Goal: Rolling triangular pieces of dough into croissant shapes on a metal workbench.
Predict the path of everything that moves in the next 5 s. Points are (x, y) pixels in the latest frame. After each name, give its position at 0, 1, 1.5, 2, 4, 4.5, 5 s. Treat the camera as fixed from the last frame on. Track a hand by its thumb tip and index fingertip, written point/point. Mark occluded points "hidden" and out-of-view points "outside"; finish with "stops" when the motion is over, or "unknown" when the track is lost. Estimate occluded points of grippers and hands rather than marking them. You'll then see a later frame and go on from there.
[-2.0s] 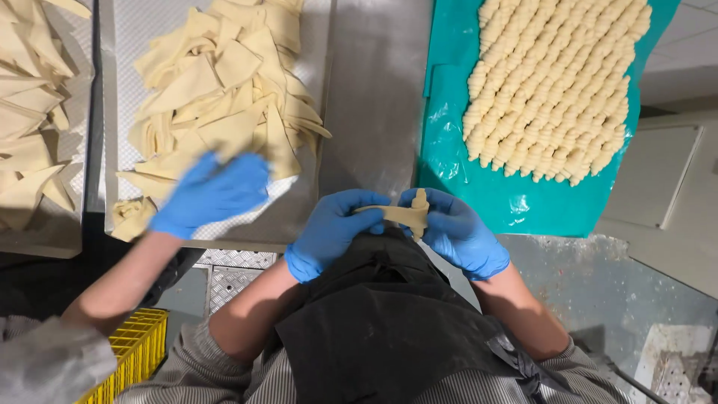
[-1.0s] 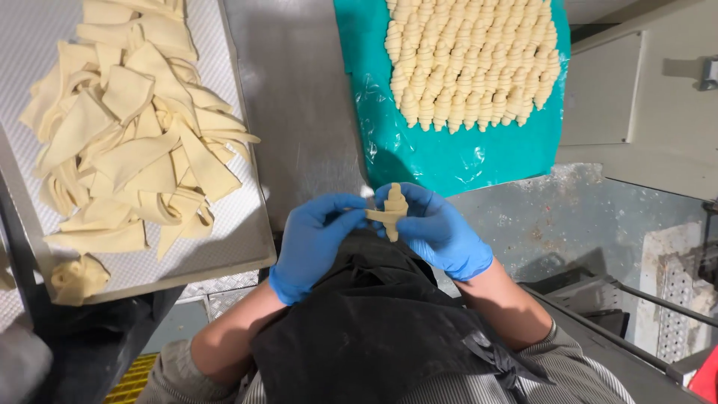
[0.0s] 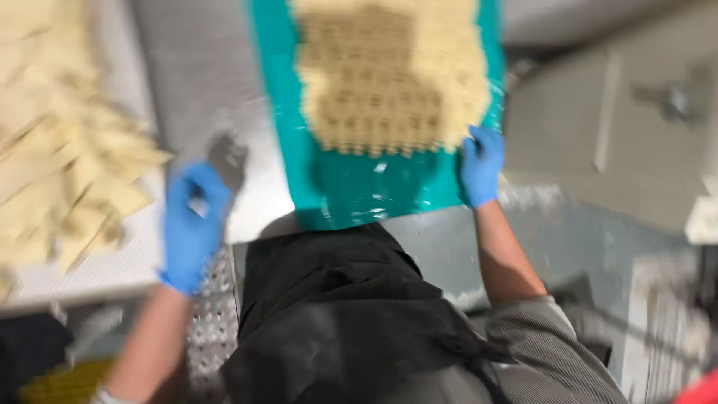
left hand: (218, 186)/(212, 180) outside unknown
right hand: (467, 142)/(471, 129) (435, 191)/(438, 185) (406, 196)/(410, 193) (405, 193)/(410, 190) (371, 199)/(375, 190) (382, 201)/(388, 192) (395, 239)/(399, 231)

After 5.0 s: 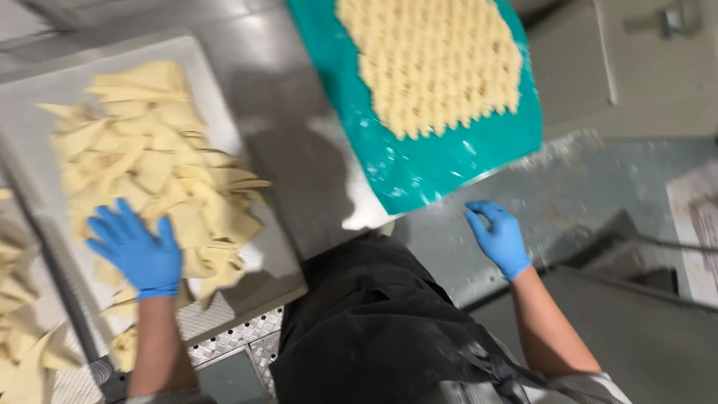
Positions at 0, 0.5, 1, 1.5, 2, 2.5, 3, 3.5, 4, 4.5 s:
croissant dough piece: hidden hidden hidden (201, 252) (331, 208) (335, 214) (316, 229) (322, 230) (342, 209) (327, 196)
left hand: (159, 219)/(106, 205) (381, 185)/(353, 152) (257, 215)/(209, 221) (240, 227)/(208, 231) (330, 220)/(325, 213) (350, 237)/(334, 221) (273, 261)/(275, 257) (309, 226)/(324, 217) (320, 235)/(302, 226) (378, 256)/(363, 220)
right hand: (471, 215)/(471, 207) (506, 179)/(512, 166) (489, 135)/(499, 112) (439, 171)/(436, 153) (367, 236)/(356, 213) (358, 231)/(346, 225) (359, 201)/(350, 196) (347, 248)/(330, 241) (338, 195)/(335, 193) (310, 172)/(309, 175)

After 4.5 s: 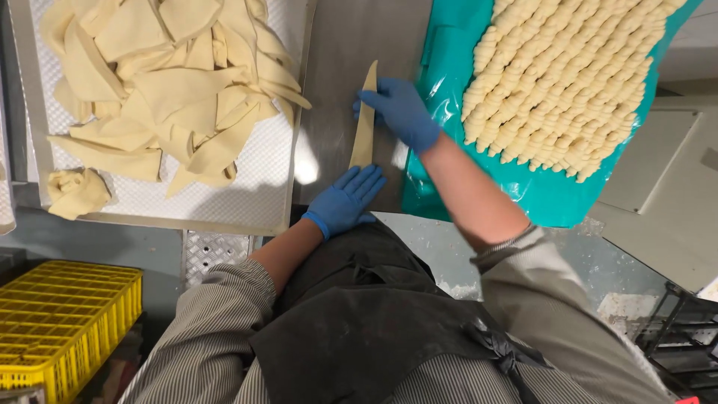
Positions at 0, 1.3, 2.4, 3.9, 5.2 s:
croissant dough piece: (363, 132) (371, 134) (403, 202) (475, 206) (573, 146)
left hand: (375, 221)/(382, 178) (359, 204)/(365, 175) (379, 206)/(384, 192) (437, 199)/(443, 186) (460, 150)/(459, 110)
right hand: (364, 96)/(359, 99) (367, 204)/(371, 173) (427, 202)/(408, 179) (484, 220)/(466, 179) (556, 161)/(574, 144)

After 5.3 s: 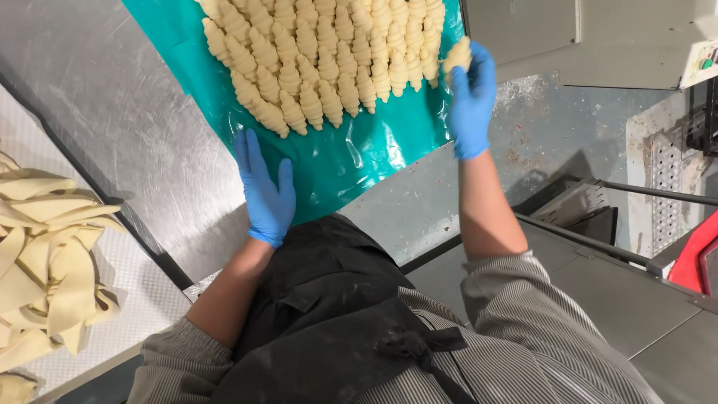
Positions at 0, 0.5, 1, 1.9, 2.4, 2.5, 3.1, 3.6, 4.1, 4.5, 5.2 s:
croissant dough piece: (457, 58) (450, 41) hidden hidden hidden hidden hidden hidden hidden hidden hidden
croissant dough piece: hidden hidden hidden hidden hidden hidden outside outside (5, 294) (73, 271) (161, 241)
left hand: (288, 162)/(252, 129) (290, 162)/(250, 130) outside outside outside outside outside outside (49, 329)/(15, 299) (32, 310)/(45, 297) (162, 239)/(186, 220)
right hand: (450, 70)/(458, 46) (448, 51)/(456, 28) (460, 39)/(477, 20) (413, 82)/(410, 72) (361, 90)/(359, 78) (359, 98)/(357, 85) (349, 130)/(350, 115) (76, 324)/(1, 315) (78, 307)/(43, 289) (124, 247)/(110, 230) (188, 250)/(168, 245)

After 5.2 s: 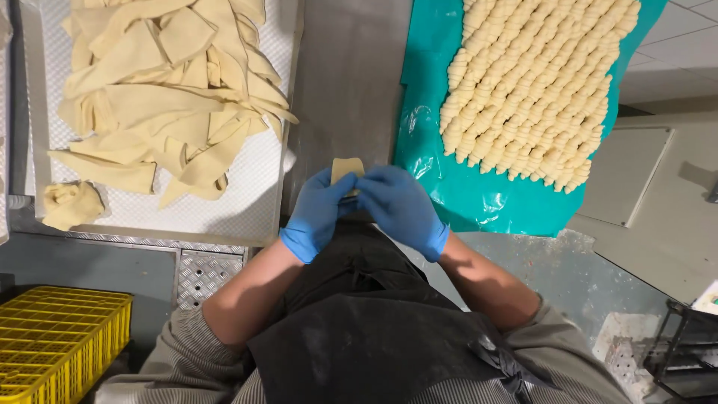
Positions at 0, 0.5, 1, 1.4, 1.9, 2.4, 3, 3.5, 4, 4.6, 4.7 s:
croissant dough piece: (347, 174) (362, 168) (360, 150) (358, 144) (354, 153) (356, 143) (359, 141) (363, 176) (450, 206) (462, 217) (463, 221)
left hand: (348, 173)/(361, 170) (331, 177)/(315, 153) (368, 233)/(376, 190) (369, 225)/(373, 182) (343, 193)/(344, 190) (348, 206)/(351, 176) (329, 185)/(325, 147) (347, 192)/(340, 166) (413, 207)/(423, 193) (435, 222)/(445, 210) (435, 219)/(443, 208)
right hand: (369, 193)/(360, 180) (360, 158)/(353, 150) (357, 117)/(353, 118) (359, 85)/(362, 75) (369, 196)/(359, 183) (353, 210)/(360, 176) (355, 194)/(351, 163) (374, 175)/(362, 156) (457, 215)/(444, 185) (457, 230)/(444, 198) (459, 229)/(447, 197)

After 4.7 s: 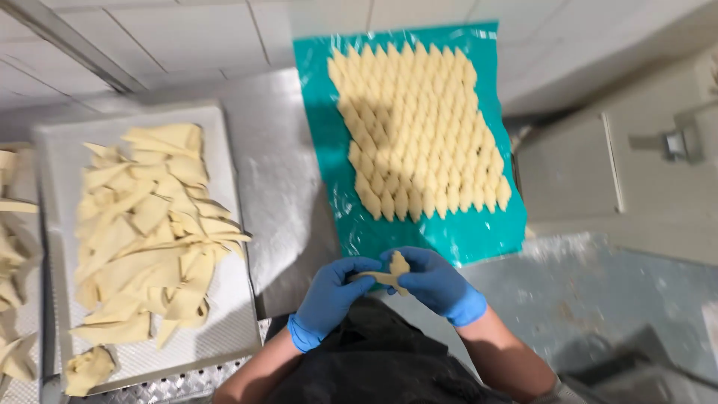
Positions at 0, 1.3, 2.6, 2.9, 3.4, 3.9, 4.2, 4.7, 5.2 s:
croissant dough piece: (395, 273) (385, 279) (378, 218) stops
dough triangle: hidden hidden hidden hidden (272, 242) (276, 243) (268, 243) (315, 224) (332, 235)
left hand: (370, 279)/(378, 267) (370, 273)/(368, 261) (157, 246)/(119, 246) (172, 234)/(137, 235) (274, 250)/(270, 237) (275, 263)/(264, 239) (208, 266)/(202, 253) (279, 250)/(311, 254) (325, 262)/(335, 259)
right hand: (401, 280)/(387, 255) (393, 285)/(381, 266) (384, 230)/(382, 215) (368, 239)/(363, 225) (292, 265)/(281, 247) (296, 256)/(290, 245) (326, 217)/(321, 212) (324, 246)/(318, 238) (327, 230)/(322, 227)

